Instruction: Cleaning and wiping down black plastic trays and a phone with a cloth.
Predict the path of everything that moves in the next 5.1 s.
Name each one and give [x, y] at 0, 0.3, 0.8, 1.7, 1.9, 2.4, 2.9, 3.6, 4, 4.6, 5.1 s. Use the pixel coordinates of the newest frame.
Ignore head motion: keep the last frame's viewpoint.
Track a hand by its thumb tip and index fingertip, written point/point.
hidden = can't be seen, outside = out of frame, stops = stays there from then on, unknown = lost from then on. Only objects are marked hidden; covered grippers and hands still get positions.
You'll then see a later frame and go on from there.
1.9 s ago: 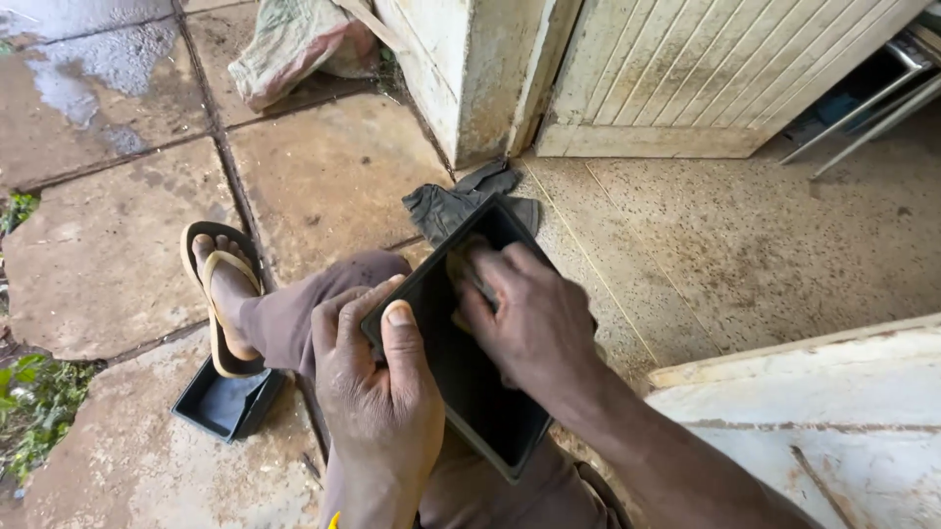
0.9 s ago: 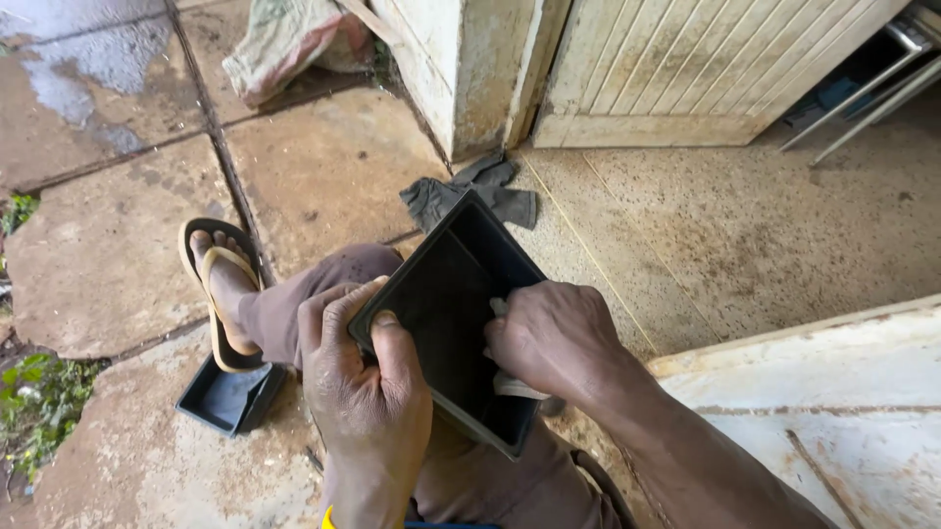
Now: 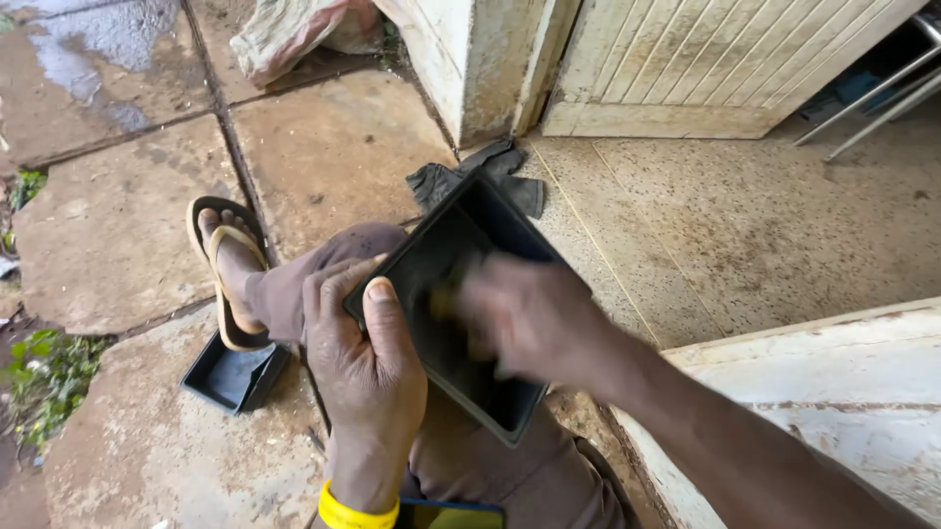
black square plastic tray: [463, 306] [478, 311] [475, 312] [468, 324] [467, 323] [469, 332] [470, 323] [470, 324] [471, 331] [471, 323] [479, 326]
beige wiping cloth: [459, 301] [570, 328] [483, 390] [503, 314] [466, 320] [511, 267] [552, 310] [670, 353] [558, 338] [479, 311] [700, 274]
left hand: [382, 280]/[381, 262] [394, 278]/[394, 262] [387, 286]/[388, 270] [391, 282]/[392, 268] [387, 285]/[389, 268] [390, 292]/[391, 274] [386, 289]/[387, 274] [383, 292]/[378, 275] [390, 290]/[383, 274] [388, 304]/[389, 274] [375, 305]/[380, 281]
right hand: [482, 317]/[483, 314] [448, 336]/[440, 333] [499, 409]/[497, 393] [432, 295]/[437, 288] [460, 286]/[472, 285] [485, 217]/[506, 184] [550, 289]/[561, 273] [725, 315]/[675, 271] [537, 248]/[523, 255] [459, 243]/[436, 231] [778, 221]/[753, 179]

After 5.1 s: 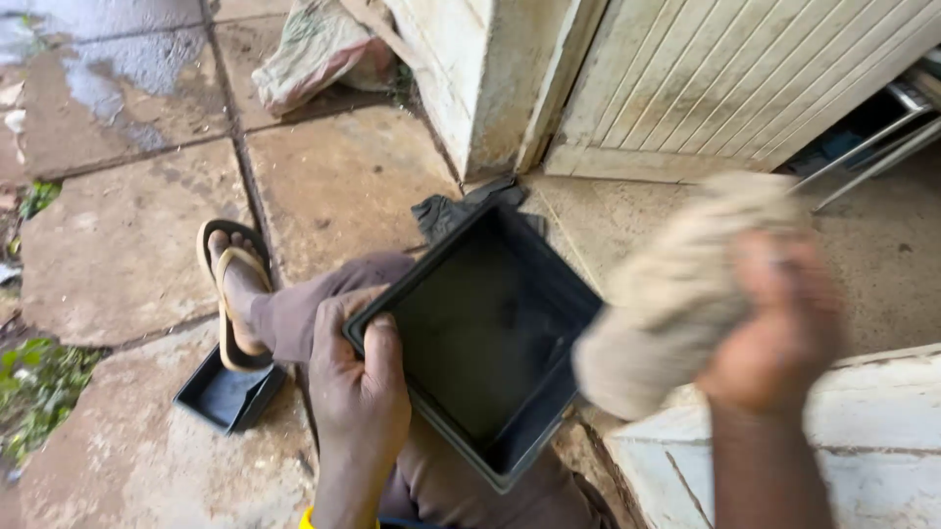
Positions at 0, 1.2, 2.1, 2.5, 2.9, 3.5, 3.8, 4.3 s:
black square plastic tray: [476, 341] [440, 310] [440, 348] [334, 378] [325, 404] [340, 414] [326, 422] [304, 442]
beige wiping cloth: [679, 294] [565, 376] [567, 383] [453, 360] [488, 394] [479, 365] [472, 376] [405, 382]
blue-edged smartphone: hidden [405, 524] outside stops
left hand: [380, 319]/[385, 296] [296, 489]/[330, 486] [344, 473]/[337, 438] [428, 427]/[384, 340] [306, 402]/[353, 383] [273, 489]/[322, 457] [242, 483]/[297, 470] [186, 506]/[261, 500]
right hand: [746, 247]/[724, 209] [542, 287]/[535, 277] [538, 297]/[541, 280] [475, 327]/[440, 282] [337, 376]/[317, 323] [320, 442]/[324, 416] [303, 442]/[320, 432] [313, 311]/[317, 312]

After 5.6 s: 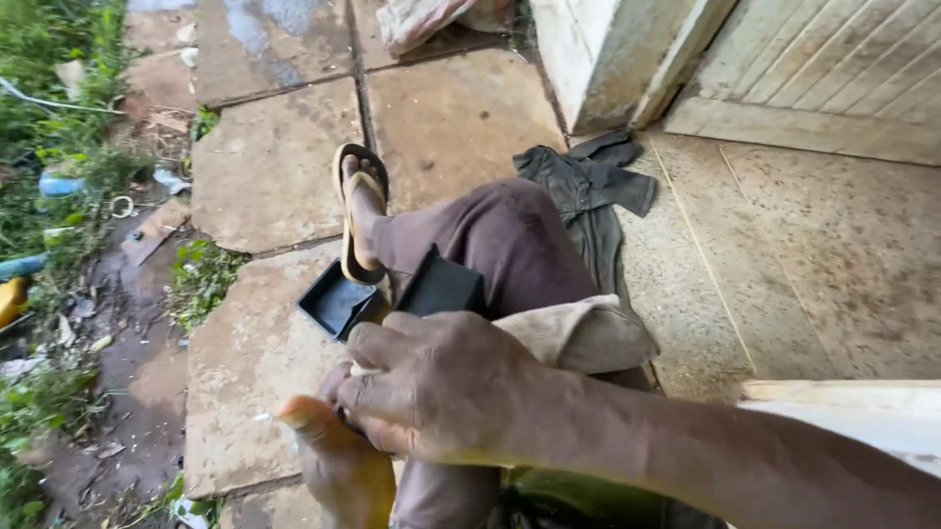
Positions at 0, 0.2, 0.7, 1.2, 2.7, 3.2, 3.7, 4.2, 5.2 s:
black square plastic tray: [423, 331] [409, 375] [381, 400] [408, 374] [421, 384] [411, 379] [415, 380] [443, 326] [481, 252]
beige wiping cloth: [566, 338] [512, 360] [522, 372] [513, 367] [506, 360] [514, 339] [534, 346] [579, 357] [555, 230]
left hand: [301, 403]/[384, 385] [300, 405]/[385, 391] [244, 448]/[321, 406] [336, 420]/[355, 381] [381, 380]/[394, 352] [356, 397]/[386, 381] [339, 433]/[381, 392] [346, 406]/[385, 379] [387, 238]/[419, 218]
right hand: [366, 414]/[374, 391] [412, 309]/[421, 303] [448, 290]/[447, 302] [434, 305]/[433, 298] [409, 303]/[426, 292] [417, 282]/[430, 277] [454, 259]/[461, 255] [382, 394]/[397, 381] [533, 196]/[538, 184]

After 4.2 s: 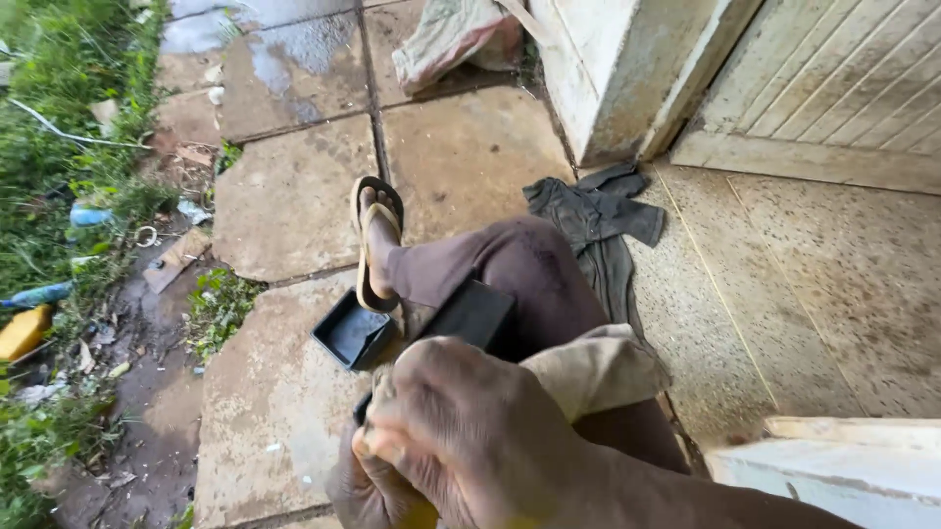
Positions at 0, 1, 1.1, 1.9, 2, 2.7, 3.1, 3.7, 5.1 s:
black square plastic tray: [448, 345] [486, 274] [512, 271] [538, 274] [536, 288] [519, 288] [514, 295] [501, 301] [459, 317]
beige wiping cloth: [581, 375] [557, 253] [579, 292] [616, 307] [579, 300] [552, 270] [515, 245] [526, 248] [627, 366]
left hand: [354, 423]/[392, 397] [396, 260]/[426, 240] [400, 254]/[428, 242] [441, 256]/[489, 266] [440, 255]/[487, 265] [429, 260]/[469, 257] [421, 261]/[464, 252] [409, 268]/[444, 258] [382, 307]/[408, 306]
right hand: [391, 410]/[405, 397] [535, 221]/[541, 210] [510, 299]/[521, 277] [467, 327]/[483, 312] [454, 262]/[465, 251] [435, 217]/[443, 210] [522, 317]/[511, 256] [490, 225]/[519, 175] [637, 324]/[608, 290]

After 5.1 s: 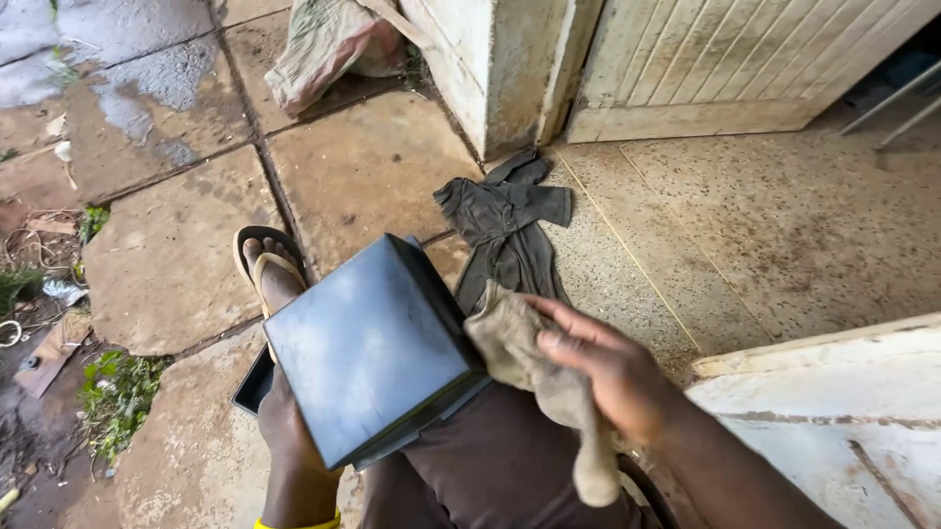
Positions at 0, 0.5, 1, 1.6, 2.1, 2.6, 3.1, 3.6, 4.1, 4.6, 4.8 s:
black square plastic tray: [375, 350] [380, 338] [374, 343] [374, 371] [354, 357] [374, 348] [386, 347] [417, 321] [374, 341] stops
beige wiping cloth: [541, 375] [534, 354] [506, 357] [513, 379] [396, 226] [507, 309] [512, 295] [495, 250] [443, 258] [450, 274] [417, 242]
left hand: [283, 359]/[316, 350] [286, 349]/[321, 342] [282, 349]/[317, 346] [279, 360]/[308, 355] [263, 361]/[294, 349] [283, 365]/[318, 340] [297, 420]/[329, 356] [344, 421]/[293, 383] [399, 388]/[314, 273] [431, 393]/[373, 274] [433, 397]/[375, 281]
right hand: [542, 332]/[512, 298] [554, 317]/[514, 299] [470, 321]/[470, 313] [500, 369]/[505, 371] [404, 249]/[409, 242] [500, 327]/[498, 307] [507, 312]/[512, 303] [492, 252]/[485, 238] [433, 233]/[441, 208] [440, 282]/[438, 266] [423, 246]/[421, 236]

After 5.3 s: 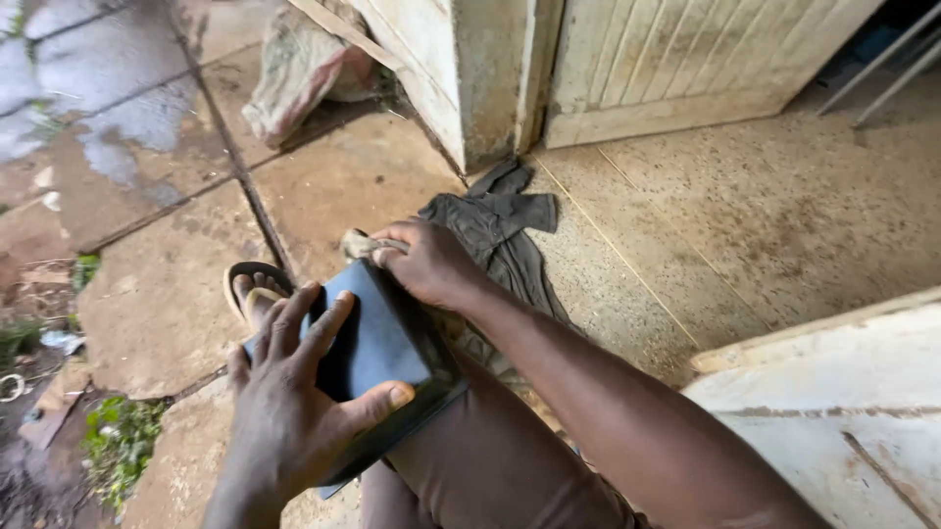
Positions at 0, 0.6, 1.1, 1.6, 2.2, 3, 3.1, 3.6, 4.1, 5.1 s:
black square plastic tray: [353, 370] [352, 355] [364, 358] [372, 360] [373, 358] [373, 354] [376, 354] [378, 348] [376, 348] [365, 359]
beige wiping cloth: [379, 256] [426, 289] [461, 296] [470, 333] [463, 295] [490, 281] [495, 290] [501, 309] [457, 265] [456, 287]
left hand: [411, 396]/[347, 293] [408, 383]/[330, 292] [375, 357]/[306, 299] [372, 364]/[286, 308] [373, 370]/[284, 308] [366, 375]/[287, 320] [369, 372]/[292, 319] [371, 369]/[294, 311] [372, 369]/[293, 314] [364, 373]/[278, 320]
right hand: [387, 253]/[387, 243] [420, 300]/[423, 293] [460, 298]/[463, 279] [468, 339]/[463, 324] [464, 320]/[459, 299] [499, 250]/[470, 236] [516, 256]/[482, 243] [492, 281]/[480, 280] [436, 266]/[444, 240] [449, 310]/[444, 299]

